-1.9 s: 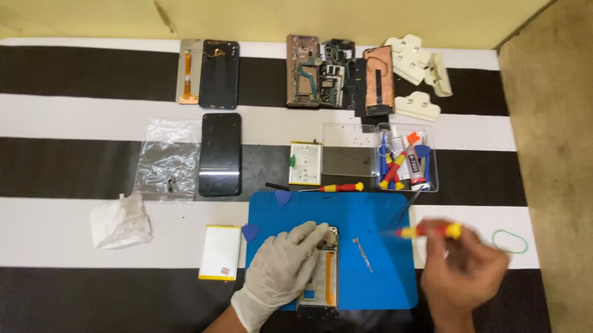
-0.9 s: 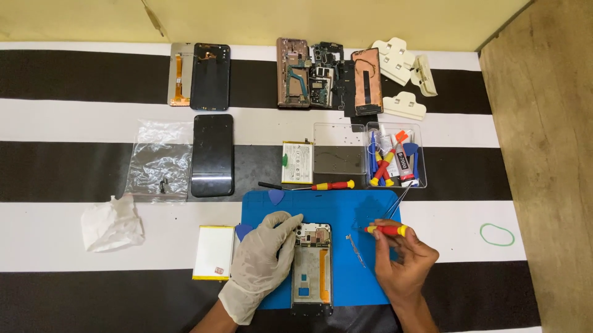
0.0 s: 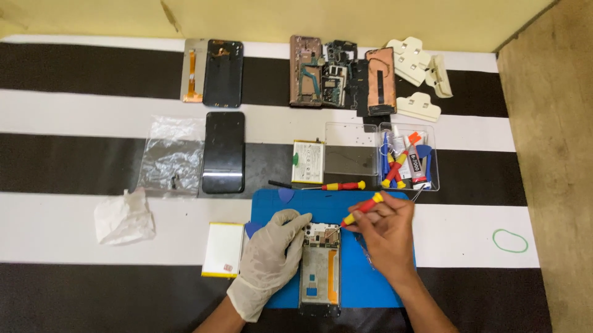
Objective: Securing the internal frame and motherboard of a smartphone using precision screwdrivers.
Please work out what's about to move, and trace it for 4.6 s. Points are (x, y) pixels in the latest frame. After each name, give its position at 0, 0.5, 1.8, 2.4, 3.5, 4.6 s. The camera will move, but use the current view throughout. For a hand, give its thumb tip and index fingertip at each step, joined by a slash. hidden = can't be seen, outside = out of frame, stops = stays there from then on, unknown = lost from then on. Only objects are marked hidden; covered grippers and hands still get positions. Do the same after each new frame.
red and yellow precision screwdriver: (359, 210) (357, 203) (346, 204) stops
right hand: (356, 218)/(379, 197) (355, 206)/(377, 188) (346, 206)/(367, 190) stops

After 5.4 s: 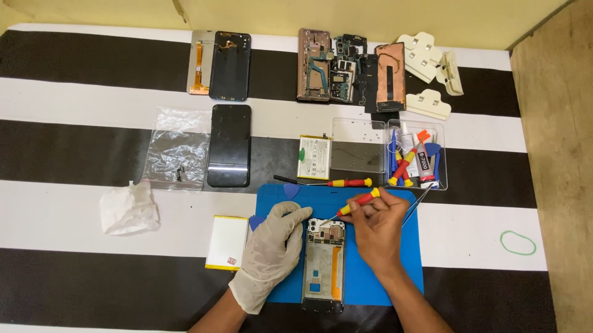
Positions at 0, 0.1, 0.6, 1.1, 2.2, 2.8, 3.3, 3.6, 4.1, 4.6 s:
red and yellow precision screwdriver: (354, 204) (355, 204) (351, 209) (339, 224) (337, 212) (334, 218) (333, 212) (321, 217) (331, 214) (325, 213)
right hand: (351, 209)/(376, 193) (351, 211)/(376, 196) (349, 216)/(372, 201) (330, 234)/(329, 227) (330, 222)/(338, 215) (324, 228)/(329, 224) (327, 222)/(337, 208) (319, 226)/(322, 219) (330, 221)/(331, 216) (327, 219)/(326, 216)

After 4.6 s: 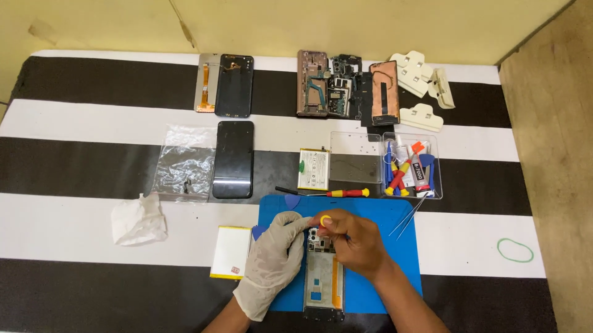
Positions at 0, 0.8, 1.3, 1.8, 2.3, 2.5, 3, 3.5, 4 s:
red and yellow precision screwdriver: (324, 222) (328, 229) (326, 227) (329, 234) (402, 199) (392, 203) (383, 203) (414, 196) (399, 195)
right hand: (326, 229)/(325, 225) (326, 235)/(328, 228) (326, 232)/(329, 227) (328, 237)/(335, 232) (400, 203)/(423, 176) (388, 210)/(403, 184) (380, 210)/(389, 187) (417, 200)/(437, 179) (397, 203)/(410, 178)

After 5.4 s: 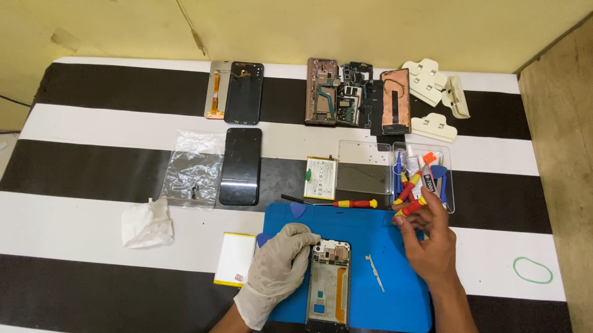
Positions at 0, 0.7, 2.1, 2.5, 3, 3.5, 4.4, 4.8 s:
red and yellow precision screwdriver: (409, 209) (408, 208) (407, 218) (419, 218) (410, 217) (415, 216) (358, 233) (411, 216)
left hand: (307, 244)/(317, 239) (311, 246)/(319, 233) (307, 223)/(318, 215) stops
right hand: (398, 222)/(421, 188) (398, 217)/(422, 185) (397, 229)/(415, 200) (410, 224)/(431, 195) (403, 225)/(420, 197) (409, 222)/(424, 195) (352, 242)/(367, 210) (405, 222)/(427, 192)

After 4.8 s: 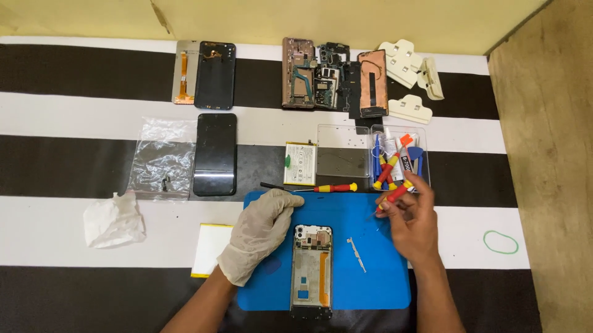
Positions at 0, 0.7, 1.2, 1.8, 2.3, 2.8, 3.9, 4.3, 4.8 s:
red and yellow precision screwdriver: (390, 198) (393, 200) (396, 199) (396, 199) (391, 202) (347, 225) (343, 217) stops
right hand: (384, 204)/(404, 174) (386, 207)/(401, 178) (388, 206)/(402, 177) (389, 206)/(403, 177) (384, 211)/(401, 182) (341, 237)/(356, 205) (338, 228)/(354, 201) stops

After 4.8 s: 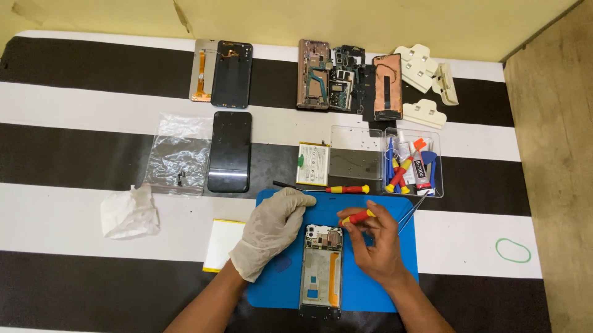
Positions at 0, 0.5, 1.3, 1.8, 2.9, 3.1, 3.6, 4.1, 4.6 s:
red and yellow precision screwdriver: (354, 218) (354, 217) (358, 211) (360, 208) (341, 227) (339, 225) (337, 222) (333, 223) (332, 226)
right hand: (348, 228)/(366, 202) (348, 228)/(365, 201) (351, 217)/(376, 189) (356, 212)/(379, 187) (340, 236)/(342, 221) (333, 235)/(345, 216) (331, 232)/(334, 208) (332, 230)/(332, 210) (339, 227)/(332, 217)

